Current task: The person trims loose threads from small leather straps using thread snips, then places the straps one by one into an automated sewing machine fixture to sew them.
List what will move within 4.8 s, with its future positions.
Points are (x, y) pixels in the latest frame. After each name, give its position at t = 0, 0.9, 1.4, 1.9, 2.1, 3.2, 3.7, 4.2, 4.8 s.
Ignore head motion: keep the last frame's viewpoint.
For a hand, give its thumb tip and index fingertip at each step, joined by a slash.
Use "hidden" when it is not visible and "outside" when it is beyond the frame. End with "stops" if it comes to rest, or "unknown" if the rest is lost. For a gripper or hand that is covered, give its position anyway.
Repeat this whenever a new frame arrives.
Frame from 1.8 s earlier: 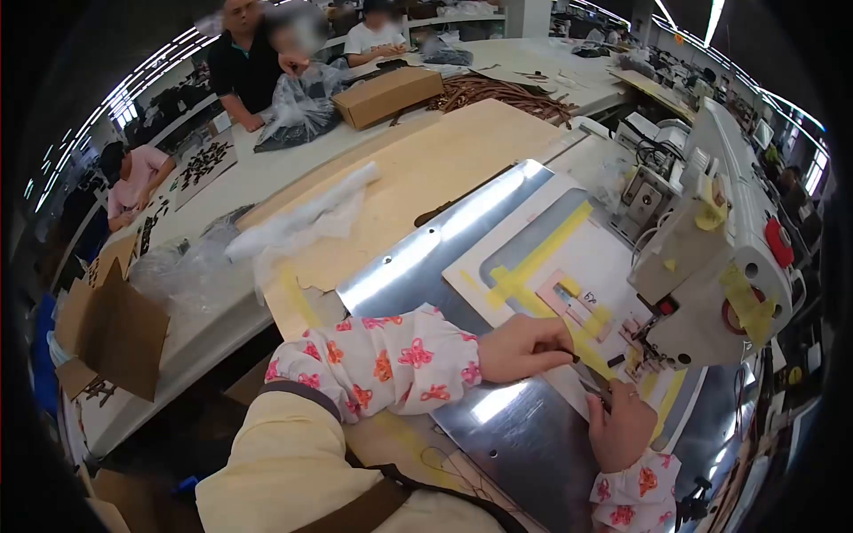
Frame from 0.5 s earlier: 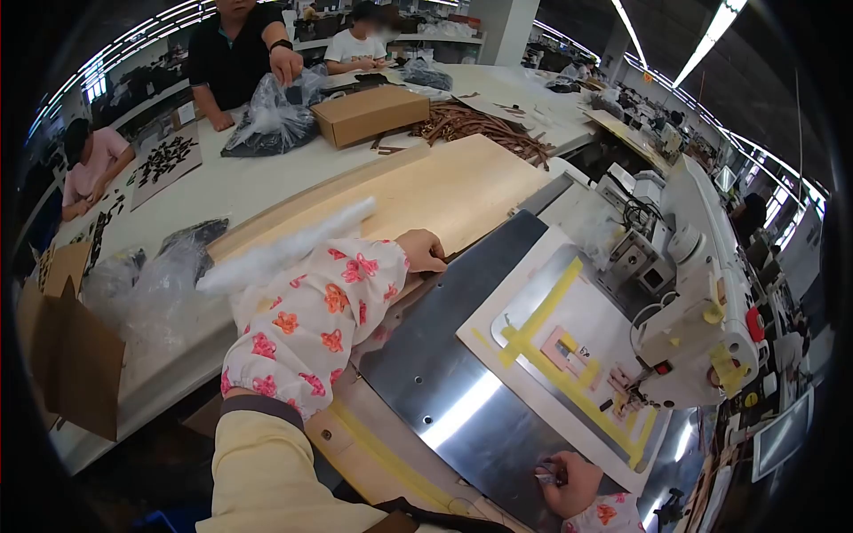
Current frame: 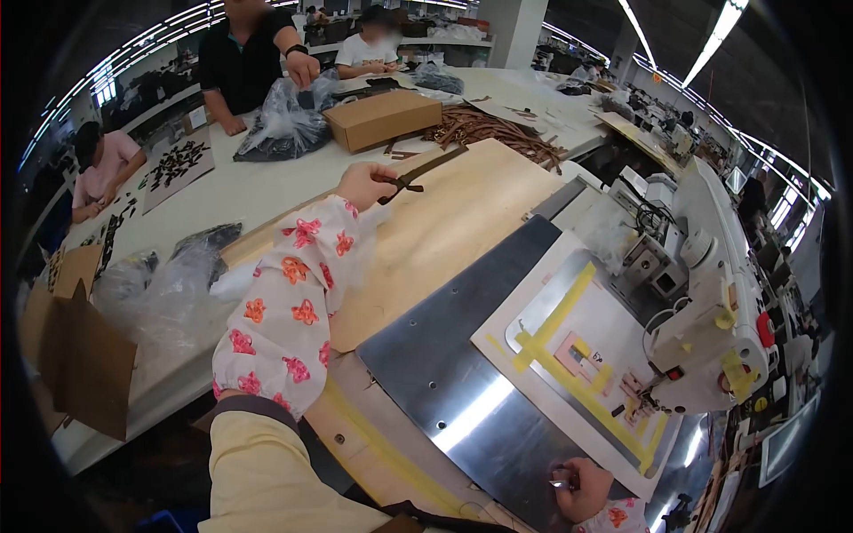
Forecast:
red-handled thread snips: (562, 481) (561, 481) (556, 480) (596, 462) (588, 448) (560, 450) (584, 423) (576, 422) (594, 444)
small dark leather loop: hidden hidden (378, 179) (561, 430) (575, 437) (563, 412) (561, 407) (559, 413) (568, 438)
small dark leather loop: hidden hidden (414, 208) (537, 407) (569, 461) hidden hidden hidden (547, 466)
left hand: (392, 190)/(393, 178) (268, 124)/(267, 120) (372, 181)/(389, 175) (551, 432)/(566, 424) (571, 441)/(581, 433) (557, 416)/(555, 415) (553, 411)/(554, 409) (554, 415)/(555, 413) (561, 436)/(562, 440)
right hand: (558, 478)/(568, 468) (559, 475)/(563, 465) (551, 480)/(567, 464) (578, 460)/(590, 437) (576, 449)/(576, 432) (554, 455)/(562, 441) (574, 436)/(596, 411) (572, 437)/(591, 412) (571, 444)/(579, 428)

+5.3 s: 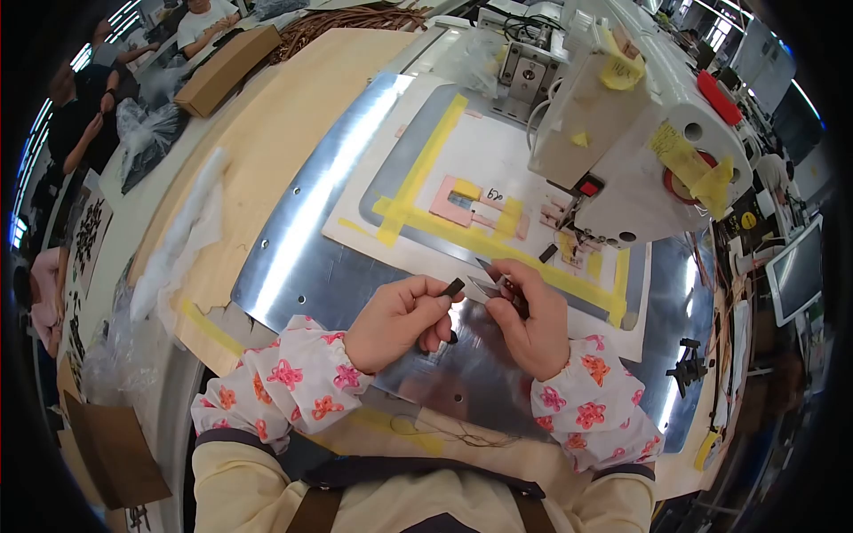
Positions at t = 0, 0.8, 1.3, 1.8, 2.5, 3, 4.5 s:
red-handled thread snips: (504, 288) (470, 289) (501, 303) (498, 302) (486, 306) (503, 316) (517, 298)
small dark leather loop: (453, 288) (445, 284) (459, 313) (433, 321) (452, 311) hidden (443, 327)
small dark leather loop: (452, 337) hidden hidden (445, 337) (442, 341) (450, 319) (461, 304)
left hand: (444, 300)/(459, 298) (439, 294)/(453, 297) (456, 317)/(468, 320) (425, 277)/(427, 296) (433, 279)/(443, 268) (449, 336)/(462, 300) (442, 314)/(449, 298)
right hand: (483, 297)/(495, 270) (476, 308)/(483, 272) (470, 313)/(472, 293) (467, 312)/(466, 299) (454, 335)/(452, 335) (467, 334)/(462, 334) (473, 312)/(476, 301)

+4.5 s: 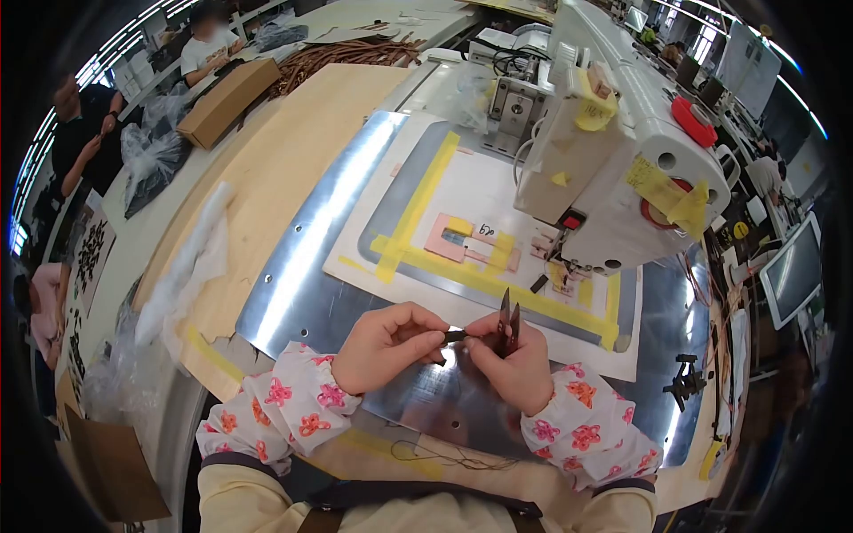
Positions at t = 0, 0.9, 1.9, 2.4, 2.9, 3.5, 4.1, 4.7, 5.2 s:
red-handled thread snips: (508, 328) (466, 358) (464, 354) (481, 322) (456, 319) (474, 326) (488, 326) (462, 319) (457, 320)
small dark leather loop: (454, 336) (441, 360) (443, 327) (430, 307) (428, 305) (439, 317) (452, 341) (434, 306) (437, 317)
left hand: (436, 345)/(442, 330) (424, 360)/(432, 347) (431, 333)/(434, 326) (421, 315)/(422, 311) (419, 312)/(421, 309) (428, 323)/(431, 325) (441, 346)/(458, 344) (423, 319)/(436, 319) (427, 325)/(439, 324)
right hand: (466, 343)/(468, 333) (455, 365)/(457, 349) (445, 354)/(446, 354) (457, 341)/(470, 300) (467, 335)/(465, 301) (464, 340)/(466, 304) (456, 340)/(467, 328) (464, 336)/(471, 301) (463, 336)/(468, 306)

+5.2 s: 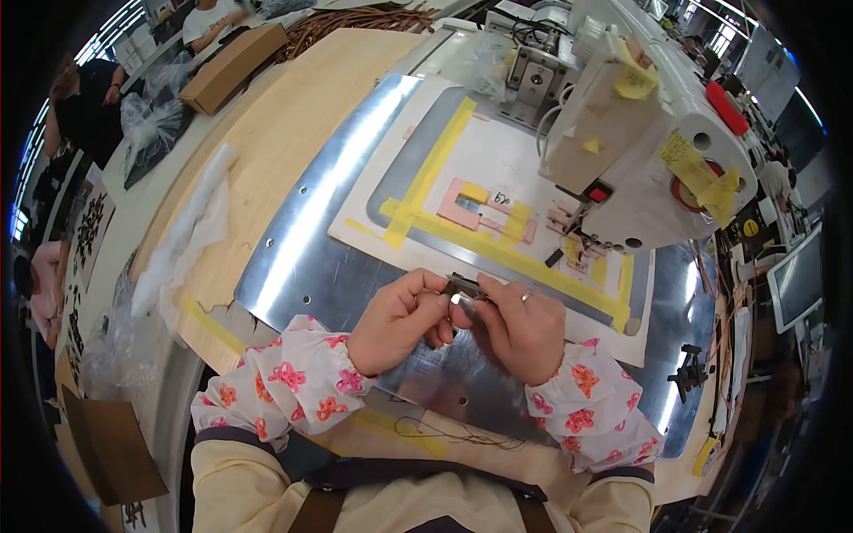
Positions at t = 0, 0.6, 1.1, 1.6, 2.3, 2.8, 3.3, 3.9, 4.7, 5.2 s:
red-handled thread snips: (472, 290) (463, 333) (452, 328) (468, 327) (492, 299) (503, 301) (478, 307) (437, 323) (508, 307) (505, 306)
small dark leather loop: hidden hidden hidden hidden (453, 307) (467, 297) hidden hidden (464, 310) (461, 309)
small dark leather loop: (450, 286) (303, 160) (229, 174) (296, 212) (444, 292) (444, 295) hidden hidden (437, 335) (434, 319)
left hand: (440, 294)/(452, 294) (300, 173)/(306, 166) (225, 177)/(225, 168) (260, 167)/(269, 165) (440, 305)/(457, 283) (437, 296)/(454, 281) (452, 316)/(459, 301) (425, 306)/(435, 297) (431, 339)/(436, 320) (438, 330)/(446, 313)
right hand: (477, 308)/(484, 277) (459, 341)/(462, 317) (452, 341)/(456, 324) (456, 333)/(463, 319) (459, 312)/(463, 299) (473, 309)/(471, 287) (463, 327)/(461, 311) (441, 342)/(447, 326) (473, 315)/(476, 311) (473, 315)/(477, 310)

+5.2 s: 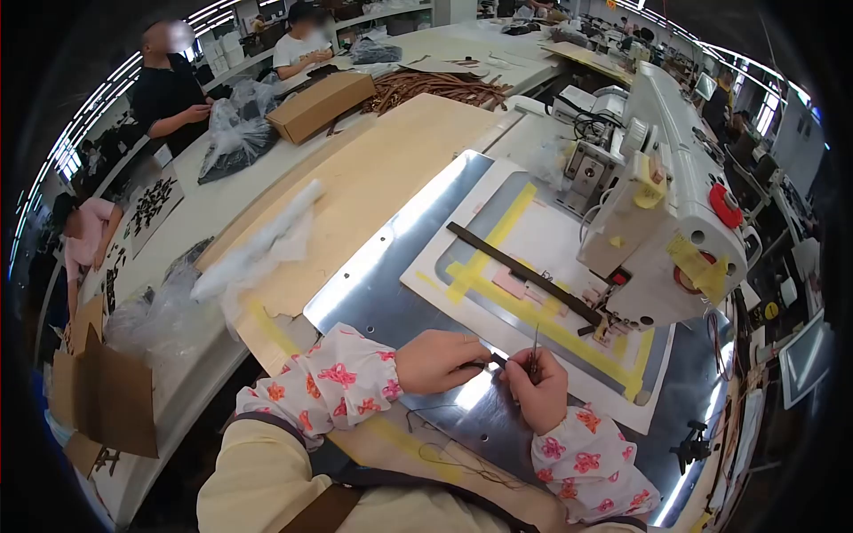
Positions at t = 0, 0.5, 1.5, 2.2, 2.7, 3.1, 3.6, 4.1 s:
red-handled thread snips: (534, 361) (527, 366) (551, 357) (544, 352) (542, 356) (536, 359) (547, 377) (654, 458)
long dark leather strap: (525, 273) (525, 273) (427, 281) (464, 347) (464, 357) (466, 357) (289, 240) (279, 224)
small dark leather loop: (498, 360) (491, 366) (476, 378) stops
small dark leather loop: (475, 365) (482, 363) (445, 393) stops
left hand: (478, 372)/(486, 359) (478, 376)/(489, 363) (477, 302)/(491, 290) (489, 362)/(494, 352) (495, 368)/(498, 358) (495, 370)/(496, 360) (372, 232)/(364, 222) (312, 207)/(317, 198)
right hand: (508, 365)/(512, 362) (502, 371)/(503, 369) (526, 358)/(527, 352) (519, 354)/(516, 354) (516, 358)/(516, 359) (510, 362)/(511, 360) (532, 392)/(538, 371) (645, 460)/(662, 447)

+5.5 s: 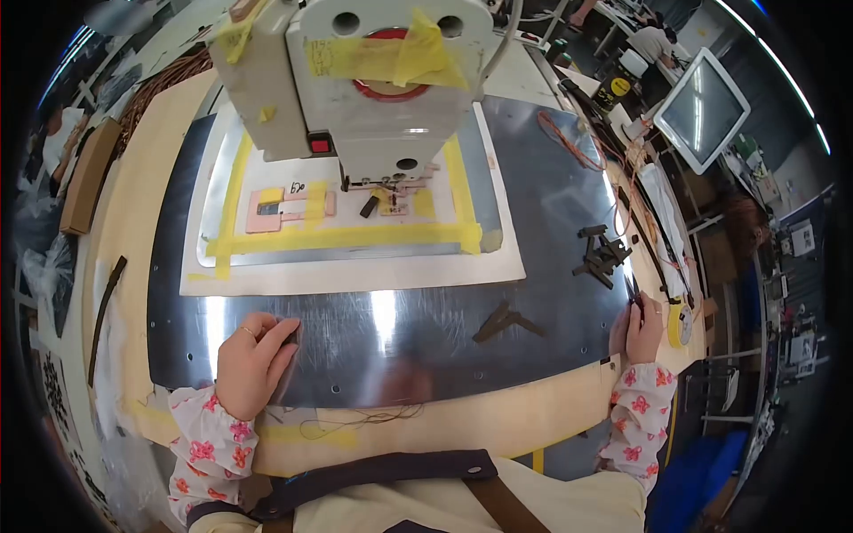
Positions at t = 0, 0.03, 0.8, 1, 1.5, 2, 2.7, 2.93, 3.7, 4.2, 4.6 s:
red-handled thread snips: (634, 296) (634, 296) (650, 323) (649, 323) (646, 324) (643, 324) (643, 324) (643, 324) hidden hidden hidden
short dark leather strip: (489, 322) (489, 322) (489, 322) (489, 322) (489, 322) (489, 322) (489, 322) (489, 322) (488, 326) (427, 216) (422, 212)
bunch of loose dark threads: (353, 422) (353, 422) (370, 413) (409, 407) (415, 415) (612, 409) hidden hidden hidden hidden hidden
left hand: (284, 350)/(289, 323) (287, 352)/(291, 325) (328, 461)/(326, 429) (373, 468)/(395, 443) (357, 457)/(371, 449) (352, 452)/(367, 447) (331, 447)/(340, 437) (279, 395)/(273, 372) (359, 213)/(356, 189) (336, 218)/(341, 207) (358, 216)/(358, 214)
right hand: (637, 307)/(643, 293) (637, 307)/(642, 293) (652, 320)/(654, 310) (618, 341)/(624, 321) (424, 450)/(428, 414) (614, 423)/(614, 426) (634, 384)/(635, 382) (700, 390)/(701, 386) (500, 329)/(495, 316) (422, 215)/(426, 216) (426, 221)/(427, 221)

